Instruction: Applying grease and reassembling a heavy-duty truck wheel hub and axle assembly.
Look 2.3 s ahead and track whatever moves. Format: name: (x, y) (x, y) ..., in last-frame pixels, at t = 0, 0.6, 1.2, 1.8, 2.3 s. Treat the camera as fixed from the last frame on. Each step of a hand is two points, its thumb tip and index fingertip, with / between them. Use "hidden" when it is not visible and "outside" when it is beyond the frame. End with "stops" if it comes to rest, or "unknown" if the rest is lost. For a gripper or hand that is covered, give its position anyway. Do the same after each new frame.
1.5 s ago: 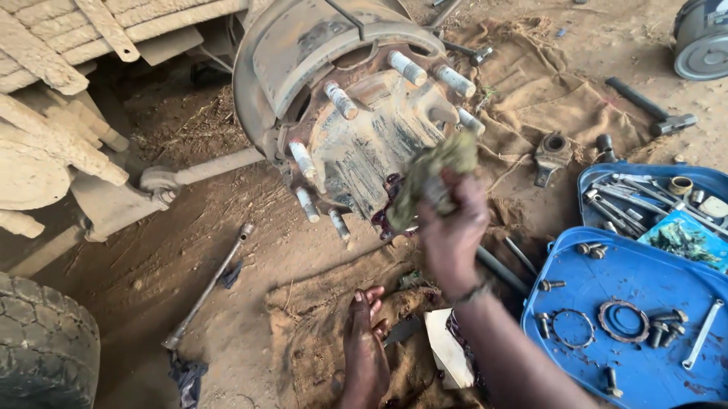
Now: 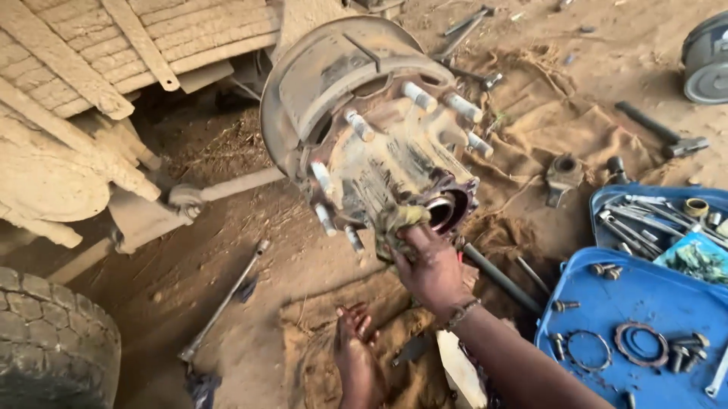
greasy olive-green rag: (398, 226) (399, 207) (473, 188) (464, 228) (411, 274)
right hand: (404, 250)/(403, 239) (429, 227)/(415, 213) (482, 205)/(492, 193) (458, 234)/(470, 228) (412, 259)/(418, 252)

